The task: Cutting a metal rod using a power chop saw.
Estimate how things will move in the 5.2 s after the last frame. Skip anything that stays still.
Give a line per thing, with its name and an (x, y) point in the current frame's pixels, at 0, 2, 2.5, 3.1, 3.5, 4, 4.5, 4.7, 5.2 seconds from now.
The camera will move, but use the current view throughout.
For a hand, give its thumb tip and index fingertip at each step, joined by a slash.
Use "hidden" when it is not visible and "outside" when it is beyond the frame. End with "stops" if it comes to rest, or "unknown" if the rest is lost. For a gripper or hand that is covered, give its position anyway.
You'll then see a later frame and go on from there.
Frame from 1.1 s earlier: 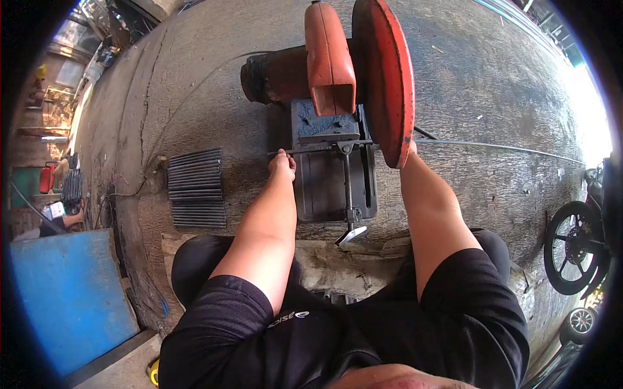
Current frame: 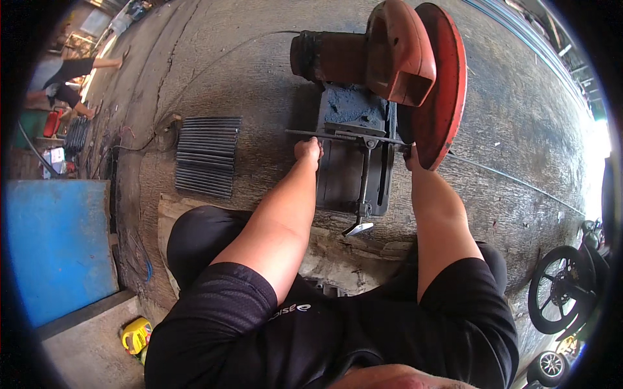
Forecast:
left hand: (315, 137)/(316, 141) (309, 132)/(310, 134) (328, 138)/(323, 142) (424, 173)/(416, 175) (437, 182)/(431, 186) (506, 236)/(498, 234) (503, 240)/(495, 236) (493, 223)/(484, 220) (446, 171)/(436, 169)
right hand: (414, 136)/(415, 140) (405, 138)/(407, 143) (398, 141)/(395, 152) (427, 175)/(423, 183) (441, 192)/(437, 197) (520, 256)/(505, 253) (506, 243)/(494, 237) (495, 222)/(484, 218) (453, 171)/(441, 174)

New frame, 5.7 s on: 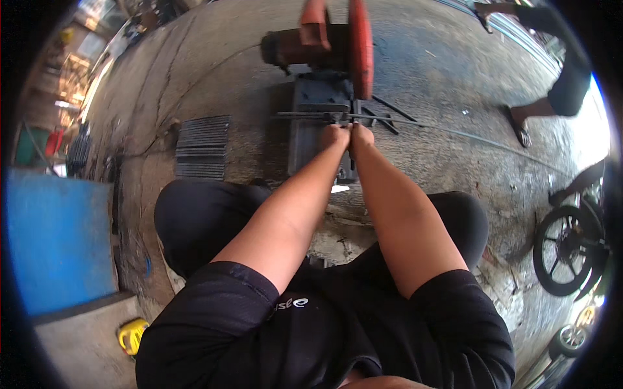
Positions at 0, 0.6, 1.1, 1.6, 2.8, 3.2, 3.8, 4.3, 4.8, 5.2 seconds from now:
long metal rod: (448, 130) (448, 130) (440, 126) (445, 127) (442, 124) (448, 128) (448, 123) (443, 121) (445, 119) (440, 119)
left hand: (352, 124)/(343, 129) (299, 127)/(299, 135) (290, 124)/(292, 128) (287, 122)/(291, 127) (294, 119)/(294, 127) (290, 120)/(292, 127) (287, 120)/(290, 127) (284, 120)/(288, 126) stops
right hand: (351, 121)/(348, 130) (362, 123)/(362, 131) (375, 115)/(375, 121) (378, 120)/(378, 124) (375, 117)/(373, 121) (379, 126)/(377, 129) (374, 123)/(371, 128) (372, 131)/(374, 131) (369, 125)/(372, 125) (374, 121)/(374, 126)

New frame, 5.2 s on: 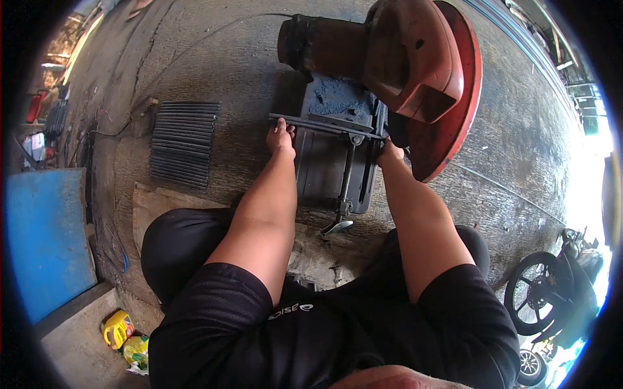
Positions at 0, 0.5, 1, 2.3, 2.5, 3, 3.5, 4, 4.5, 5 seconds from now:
red chop saw head: (411, 68) (411, 68) (411, 68) (411, 68) (411, 68) (403, 62) (394, 59) (392, 65) (377, 119) (375, 123)
short metal rod: (325, 125) (325, 126) (325, 126) (325, 127) (326, 124) (330, 122) (329, 122) (329, 122) (309, 118) (313, 120)
right hand: (389, 135)/(387, 139) (390, 133)/(389, 140) (389, 134)/(387, 139) (382, 142)/(378, 150) (363, 145)/(364, 150) (441, 106)/(474, 107) (441, 93)/(483, 74) (438, 100)/(478, 84) (396, 180)/(434, 175) (390, 186)/(424, 184)

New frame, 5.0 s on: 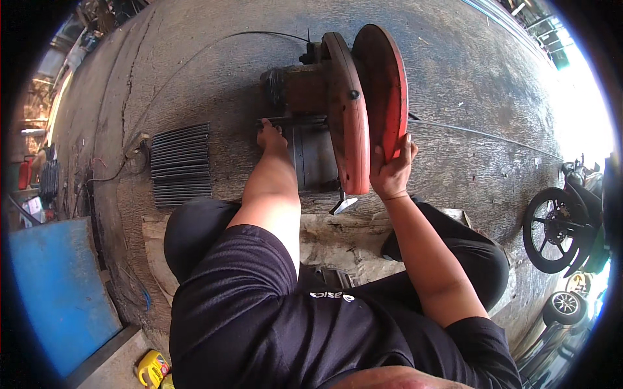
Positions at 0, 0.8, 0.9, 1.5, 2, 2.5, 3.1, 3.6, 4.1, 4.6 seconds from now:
left hand: (263, 118)/(269, 121) (257, 120)/(264, 124) (260, 119)/(266, 122) (261, 120)/(251, 128) (261, 119)/(246, 126) (263, 119)/(245, 127) (268, 118)/(250, 123) (262, 117)/(263, 120) stops

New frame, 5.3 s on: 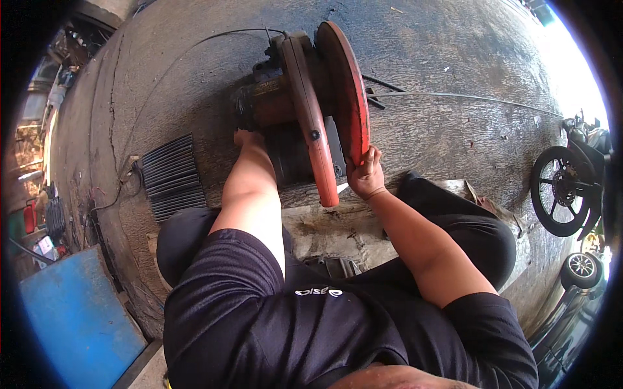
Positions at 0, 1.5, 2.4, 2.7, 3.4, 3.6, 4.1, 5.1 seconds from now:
red chop saw head: (313, 105) (316, 100) (316, 98) (316, 94) (318, 93) (315, 103) (311, 99) (311, 99)
short metal rod: hidden hidden (258, 124) (245, 130) (242, 149) (243, 150) (238, 159) (249, 169)
left hand: (240, 127)/(242, 126) (242, 125)/(246, 118) (228, 125)/(234, 128) (208, 143)/(213, 148) (203, 158)/(208, 162) (202, 158)/(206, 160) (197, 168)/(205, 165) (236, 156)/(234, 156)
right hand: (348, 161)/(371, 145) (349, 161)/(372, 143) (352, 156)/(369, 140) (351, 155)/(372, 136) (354, 136)/(377, 116) (329, 123)/(339, 104) (265, 169)/(264, 159) (276, 189)/(279, 179)

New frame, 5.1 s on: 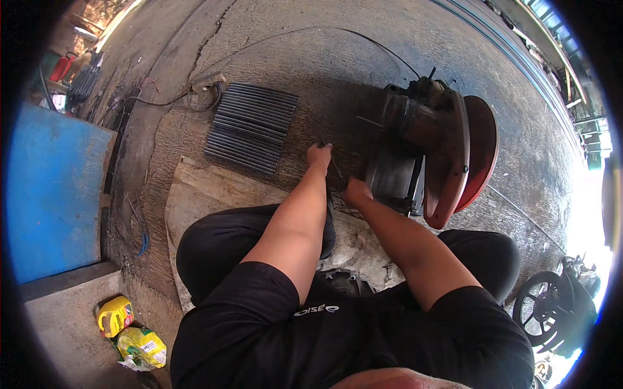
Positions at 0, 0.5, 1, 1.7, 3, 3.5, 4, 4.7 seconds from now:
short metal rod: (333, 162) (337, 140) hidden hidden hidden hidden hidden hidden
vise screw with silver handle: hidden hidden (405, 216) (399, 213) (396, 217) (394, 219) stops
left hand: (330, 144)/(325, 143) (340, 150)/(339, 152) (377, 178)/(373, 186) (387, 193)/(395, 200) (389, 207)/(376, 202) (388, 205)/(385, 206) (378, 197)/(382, 200) (384, 202)/(387, 204)
right hand: (346, 194)/(351, 186) (344, 193)/(345, 184) (388, 229)/(385, 225) (393, 216)/(392, 210) (395, 212)/(394, 213) (386, 216)/(394, 210) (391, 218)/(394, 212) (388, 220)/(393, 215)

